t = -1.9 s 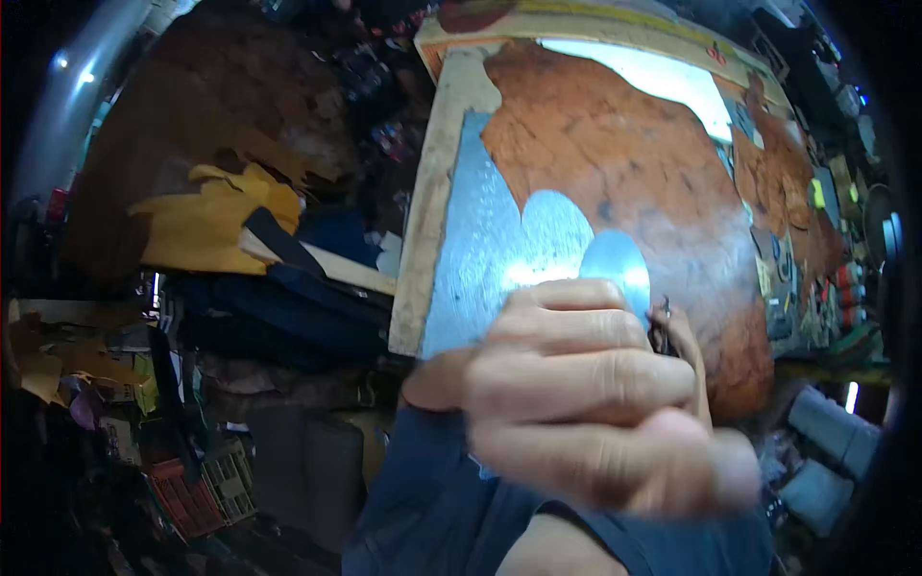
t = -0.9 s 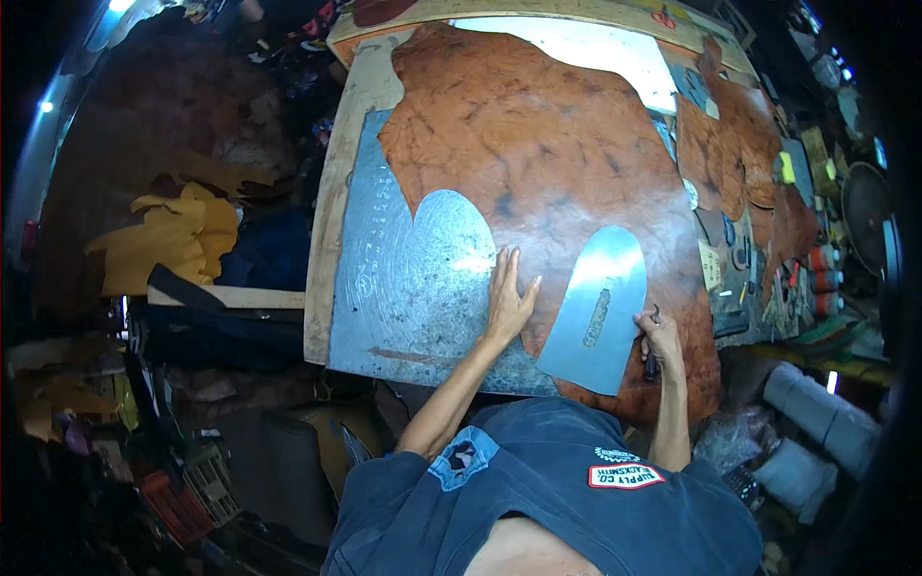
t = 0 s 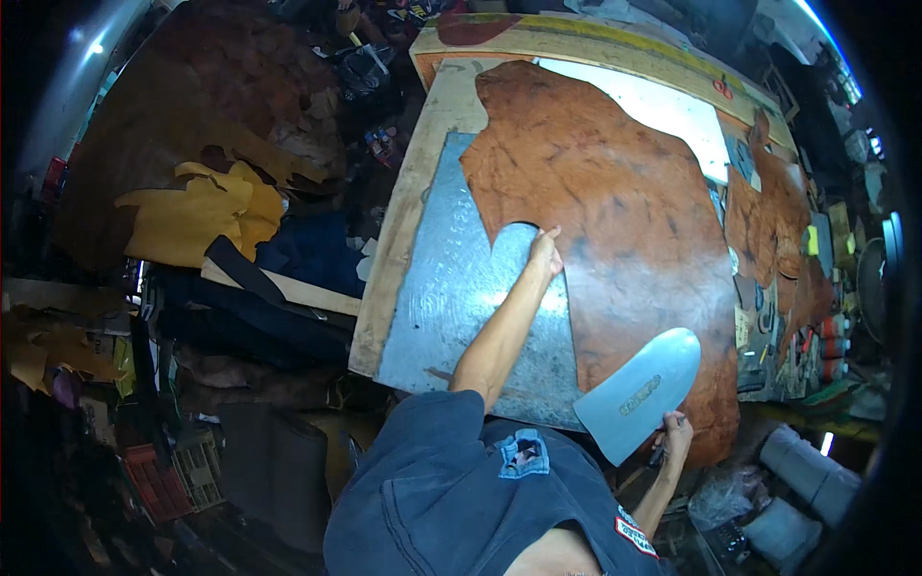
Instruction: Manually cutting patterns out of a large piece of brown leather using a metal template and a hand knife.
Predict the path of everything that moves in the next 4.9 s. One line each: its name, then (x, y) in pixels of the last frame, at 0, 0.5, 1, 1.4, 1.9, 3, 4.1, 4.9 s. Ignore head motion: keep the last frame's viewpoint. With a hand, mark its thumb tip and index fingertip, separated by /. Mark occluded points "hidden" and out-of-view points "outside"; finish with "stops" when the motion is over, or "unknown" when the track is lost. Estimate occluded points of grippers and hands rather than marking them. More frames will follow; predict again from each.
large brown leather hide: (612, 216) (627, 211) (620, 201) (624, 197) (626, 215) (542, 216) (549, 295) (552, 306)
large arched metal template: (640, 395) (653, 396) (657, 398) (657, 390) (644, 397) (669, 429) (691, 308) (697, 328)
hand knife: (660, 449) (668, 447) (668, 448) (669, 438) hidden (643, 486) (686, 384) (692, 398)
left hand: (561, 226)/(549, 224) (579, 224)/(581, 224) (569, 220)/(575, 226) (572, 214)/(576, 222) (611, 324)/(608, 322) (564, 335)/(573, 301) (503, 375)/(503, 365) (510, 379)/(494, 386)
right hand: (670, 411)/(666, 418) (679, 404)/(675, 421) (683, 410)/(679, 422) (684, 401)/(678, 410) (675, 407)/(673, 401) (671, 473)/(673, 478) (705, 352)/(704, 355) (709, 368)/(709, 371)

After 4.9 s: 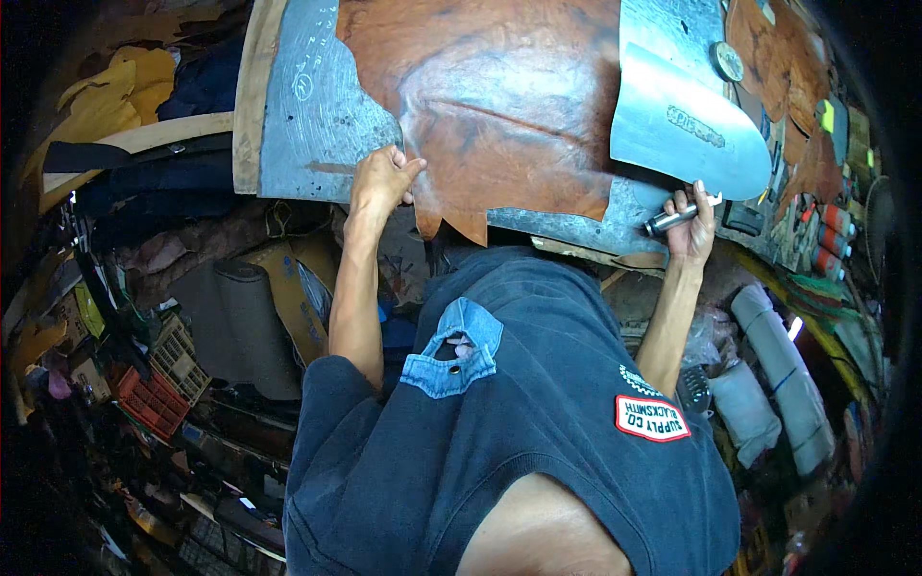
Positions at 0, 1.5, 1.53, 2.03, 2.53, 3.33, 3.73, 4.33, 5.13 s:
large brown leather hide: (483, 72) (525, 58) (525, 58) (525, 58) (525, 58) outside outside (502, 8) (511, 58)
large arched metal template: (689, 127) hidden hidden outside stops
small notched metal template: hidden (681, 160) (680, 159) (683, 155) (684, 158) (670, 157) (680, 175) (692, 200) (683, 195)
hand knife: (676, 217) hidden hidden hidden hidden hidden hidden hidden (705, 244)
left hand: (423, 163)/(403, 174) (456, 161)/(439, 166) (456, 145)/(439, 140) (513, 206)/(506, 126) (452, 75)/(419, 33) (482, 117)/(488, 104) (463, 116)/(472, 109) (459, 151)/(466, 147) (450, 167)/(446, 154)
right hand: (701, 186)/(700, 188) (663, 171)/(700, 169) (658, 168)/(697, 166) (665, 154)/(704, 163) (667, 158)/(702, 168) (659, 144)/(701, 158) (645, 139)/(656, 123) (702, 188)/(724, 196) (715, 201)/(722, 187)

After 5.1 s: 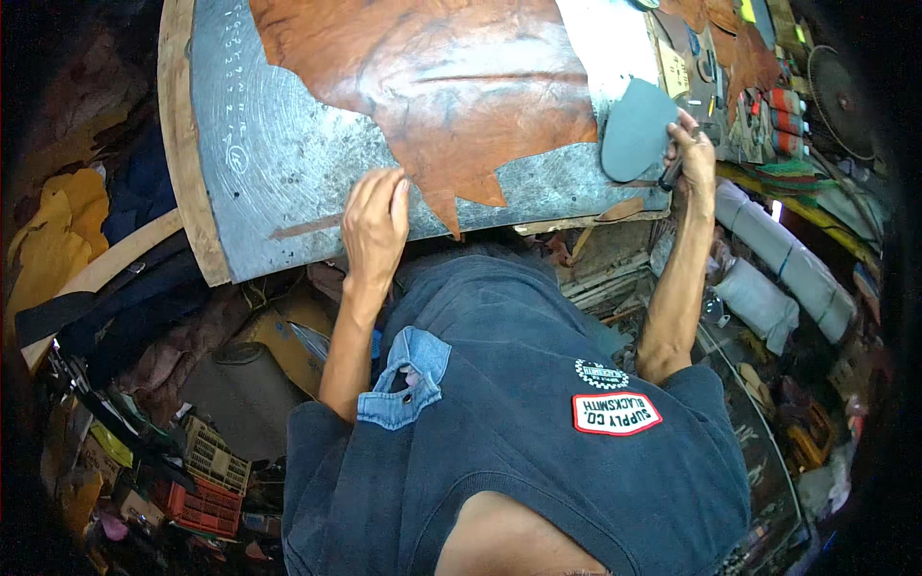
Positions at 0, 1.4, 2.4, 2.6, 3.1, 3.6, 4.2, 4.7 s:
large brown leather hide: (432, 58) outside (440, 56) (437, 61) (436, 82) stops
small notched metal template: (637, 131) (570, 136) (627, 220) (628, 221) (617, 151) (532, 87) (499, 163) (518, 182)
hand knife: (673, 170) (611, 183) (665, 251) (666, 255) (663, 205) (617, 120) (573, 179) (576, 212)
left hand: (410, 186)/(401, 174) (290, 45)/(270, 31) (360, 104)/(354, 116) (361, 107)/(352, 122) (435, 149)/(413, 102) (472, 255)/(463, 213) (341, 115)/(317, 93) (323, 66)/(325, 62)
right hand: (670, 126)/(671, 110) (603, 132)/(601, 134) (656, 214)/(658, 220) (657, 218)/(659, 223) (665, 159)/(666, 146) (598, 69)/(597, 56) (552, 139)/(550, 135) (569, 169)/(566, 164)

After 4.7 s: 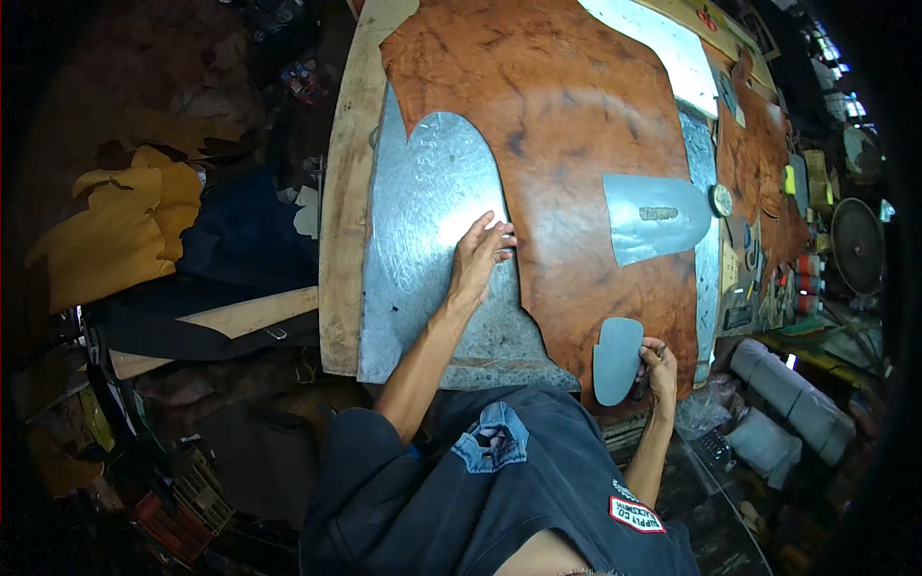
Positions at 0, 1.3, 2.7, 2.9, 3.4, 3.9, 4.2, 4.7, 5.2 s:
large brown leather hide: (562, 144) (594, 187) (564, 226) stops
large arched metal template: (654, 216) (654, 216) (654, 216) (654, 216) (654, 216) (634, 298) (587, 296) (630, 241) (524, 219)
small notched metal template: (617, 360) (687, 312) (666, 313) (658, 285) (679, 134) stops
hand knife: (641, 382) hidden (694, 345) (681, 321) (702, 223) (687, 295) (649, 327) (662, 345) (612, 285)
left hand: (500, 225)/(491, 213) (512, 245)/(506, 255) (481, 199)/(469, 166) (464, 233)/(434, 198) (491, 313)/(457, 263) (578, 327)/(576, 276) (568, 334)/(561, 277) (487, 217)/(472, 181) (456, 220)/(447, 193)
right hand: (643, 349)/(642, 344) (712, 309)/(711, 308) (696, 309)/(693, 304) (686, 284)/(685, 280) (700, 186)/(696, 182) (676, 254)/(702, 244) (650, 282)/(641, 274) (665, 299)/(661, 280) (581, 246)/(581, 227)

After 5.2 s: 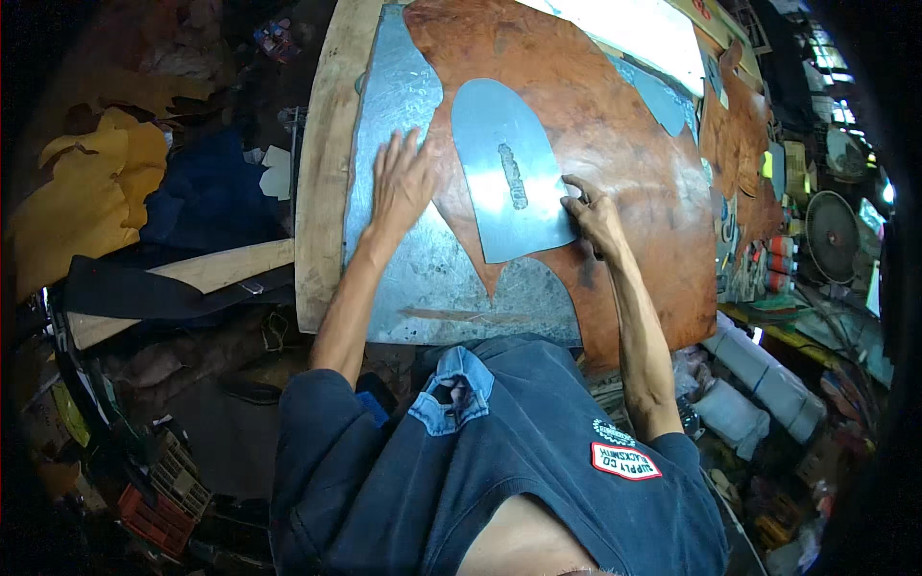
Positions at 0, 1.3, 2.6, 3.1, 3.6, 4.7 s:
large brown leather hide: (576, 144) (576, 144) (576, 144) (576, 144) (576, 144) (569, 124)
large arched metal template: (510, 171) (569, 162) (500, 186) (505, 183) (525, 184) (582, 197)
hand knife: (595, 242) hidden hidden hidden (580, 275) (636, 309)
left hand: (438, 170)/(430, 143) (473, 259)/(458, 213) (474, 269)/(472, 244) (474, 269)/(470, 244) (474, 270)/(469, 243) (425, 152)/(418, 140)
right hand: (565, 202)/(564, 184) (573, 231)/(574, 205) (556, 242)/(565, 214) (556, 238)/(564, 213) (570, 233)/(571, 224) (632, 276)/(631, 269)

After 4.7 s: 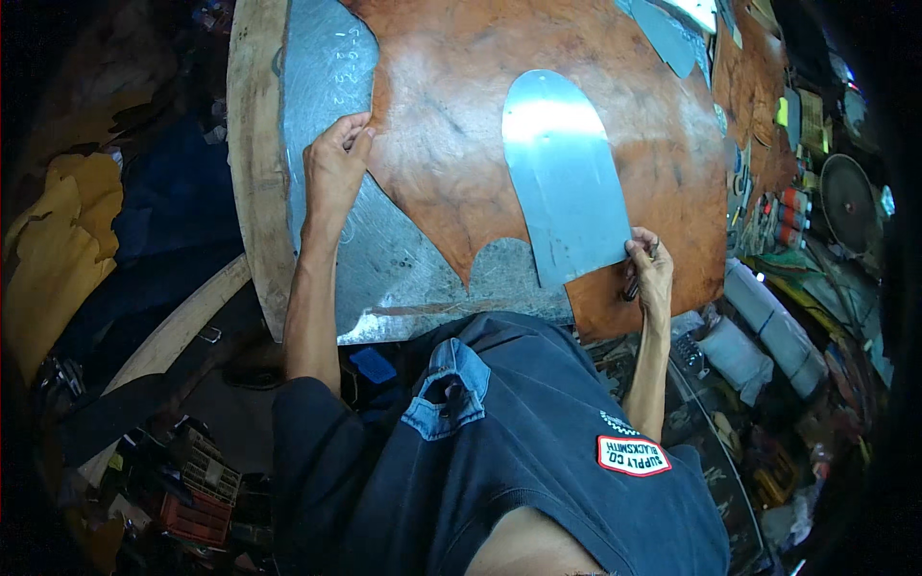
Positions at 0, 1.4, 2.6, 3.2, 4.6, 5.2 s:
large brown leather hide: (540, 94) (563, 111) stops
large arched metal template: (566, 177) (507, 123) (461, 137) stops
hand knife: (635, 279) (494, 252) hidden hidden hidden hidden
left hand: (370, 127)/(362, 112) (379, 105)/(369, 103) (436, 213)/(423, 159) unknown
right hand: (631, 242)/(631, 233) (502, 250)/(492, 219) (525, 185)/(539, 148) (538, 220)/(548, 180) (505, 236)/(543, 176) (505, 237)/(551, 167)

